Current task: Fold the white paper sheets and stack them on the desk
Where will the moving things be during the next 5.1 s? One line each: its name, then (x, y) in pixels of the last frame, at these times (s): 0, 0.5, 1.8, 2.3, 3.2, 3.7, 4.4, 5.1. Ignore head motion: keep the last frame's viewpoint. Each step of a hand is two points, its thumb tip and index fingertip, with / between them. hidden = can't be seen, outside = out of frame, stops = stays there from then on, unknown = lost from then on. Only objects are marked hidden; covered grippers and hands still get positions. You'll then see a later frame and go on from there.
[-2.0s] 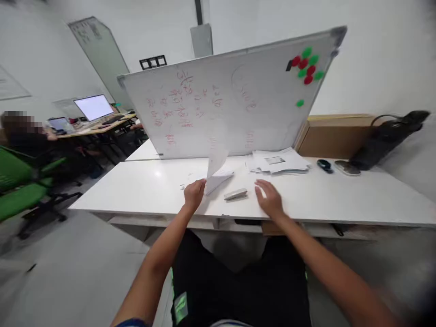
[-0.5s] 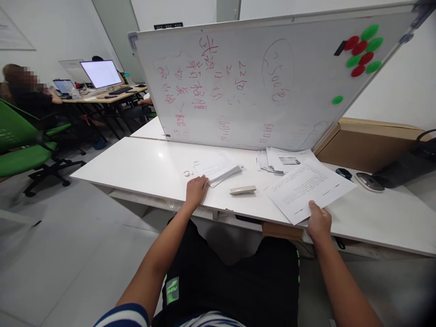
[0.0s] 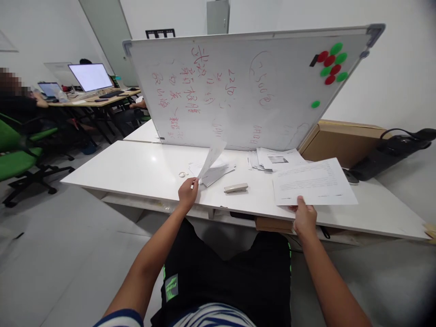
white printed paper sheets: (313, 183) (282, 227) (277, 230) (277, 234) (277, 232) (268, 231) (255, 230) (247, 230)
left hand: (197, 182)/(199, 181) (254, 242)/(254, 239) (200, 183)/(200, 182) (197, 178)/(196, 180) (209, 176)/(199, 180) (210, 176)/(210, 178) (242, 257)/(244, 258) (232, 233)/(234, 224)
right hand: (299, 199)/(295, 202) (266, 239)/(270, 237) (273, 245)/(273, 241) (274, 249)/(273, 245) (273, 247)/(272, 243) (266, 245)/(263, 243) (273, 249)/(255, 241) (255, 247)/(248, 241)

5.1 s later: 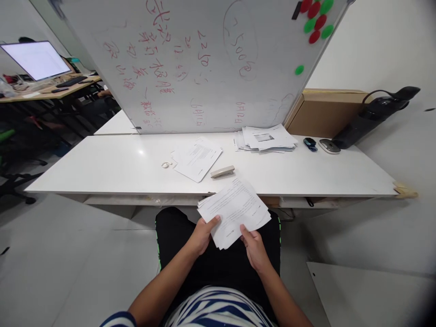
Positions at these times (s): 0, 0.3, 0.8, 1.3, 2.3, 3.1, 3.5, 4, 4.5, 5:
white printed paper sheets: (234, 211) (231, 201) (229, 170) (228, 173) (262, 190) (258, 200) stops
left hand: (219, 217)/(221, 207) (209, 204)/(209, 198) (216, 177)/(215, 175) (215, 176)/(214, 171) (222, 175)/(225, 170) (215, 182)/(223, 175) (224, 180)/(226, 173) (238, 162)/(234, 156) (237, 164)/(233, 160) (237, 164)/(232, 160)
right hand: (241, 225)/(236, 221) (263, 216)/(262, 204) (244, 182)/(243, 180) (240, 180)/(241, 177) (277, 196)/(278, 193) (273, 205)/(272, 202) stops

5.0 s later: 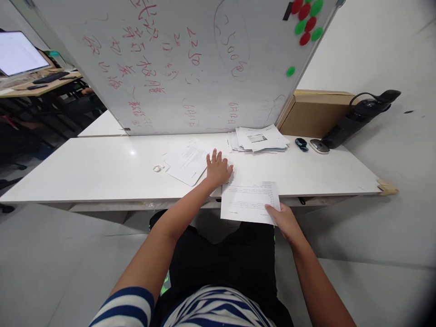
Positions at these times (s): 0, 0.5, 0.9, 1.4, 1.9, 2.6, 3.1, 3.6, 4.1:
white printed paper sheets: (250, 202) (252, 202) (250, 202) (250, 203) (255, 200) (261, 202) (266, 202) (268, 162) (269, 132)
left hand: (231, 166)/(226, 162) (233, 167)/(227, 164) (234, 167)/(229, 163) (230, 163)/(226, 158) (189, 155)/(196, 148) (197, 180)/(191, 172) (199, 180)/(193, 172) (203, 181)/(196, 172) (203, 181)/(197, 172)
right hand: (265, 205)/(264, 201) (266, 206)/(266, 203) (266, 206)/(265, 202) (265, 206)/(264, 202) (269, 207)/(269, 203) (275, 207)/(276, 205) (277, 210)/(278, 207) unknown

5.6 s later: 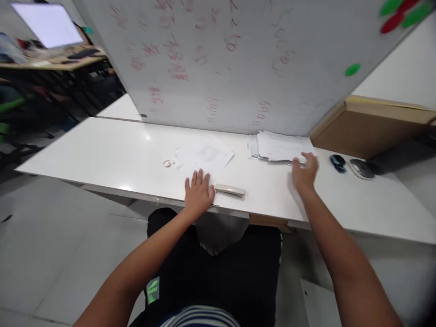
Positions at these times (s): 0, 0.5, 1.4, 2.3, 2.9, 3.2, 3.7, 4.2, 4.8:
white printed paper sheets: (206, 158) (206, 158) (209, 172) (284, 253) (282, 244) (284, 247) (263, 252) (253, 266) (253, 262)
left hand: (213, 187)/(210, 175) (213, 187)/(206, 172) (204, 182)/(201, 175) (226, 233)/(232, 221) (203, 194)/(197, 175) (201, 189)/(198, 180) (190, 204)/(197, 198) (219, 254)/(233, 250) (221, 232)/(219, 208)

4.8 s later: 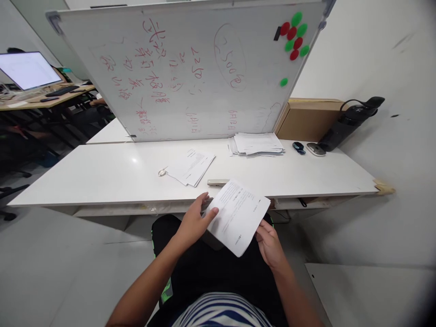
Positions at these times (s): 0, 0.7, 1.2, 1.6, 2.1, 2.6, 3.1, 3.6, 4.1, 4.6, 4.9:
white printed paper sheets: (237, 215) (256, 217) (265, 218) (253, 223) (236, 220) (242, 220) (261, 168) (270, 162) (269, 163) (273, 170) (273, 167)
left hand: (215, 210)/(211, 195) (213, 211)/(218, 210) (186, 184)/(186, 178) (180, 181)/(182, 177) (224, 244)/(230, 240) (228, 244)/(226, 223) (247, 172)/(247, 172) (259, 168)/(259, 169) (257, 169)/(257, 170) (258, 174)/(257, 176) (259, 173)/(257, 170)
right hand: (253, 223)/(247, 216) (258, 219)/(257, 207) (268, 220)/(271, 212) (260, 221)/(260, 212) (266, 216)/(245, 206) (244, 224)/(240, 217) (263, 180)/(262, 169) (267, 170)/(266, 166) (264, 174)/(263, 171) (265, 177)/(266, 174) (267, 179)/(267, 176)

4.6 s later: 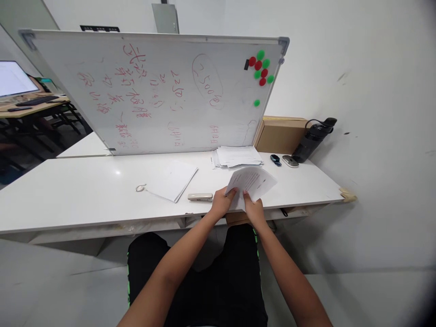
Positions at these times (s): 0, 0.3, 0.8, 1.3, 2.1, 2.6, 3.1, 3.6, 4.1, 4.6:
white printed paper sheets: (250, 183) (249, 180) (243, 190) (248, 186) (245, 196) (247, 209) (244, 211) stops
left hand: (236, 188)/(237, 190) (236, 187)/(235, 184) (256, 192)/(254, 174) (251, 203)/(253, 167) (213, 181)/(212, 180) (212, 180)/(210, 180) (211, 179)/(209, 181) (212, 181)/(209, 181) stops
right hand: (243, 190)/(244, 187) (245, 192)/(246, 189) (237, 196)/(235, 192) (240, 192)/(239, 189) (243, 205)/(245, 203) (238, 216)/(243, 210) (235, 221)/(239, 215) (232, 221)/(237, 213) stops

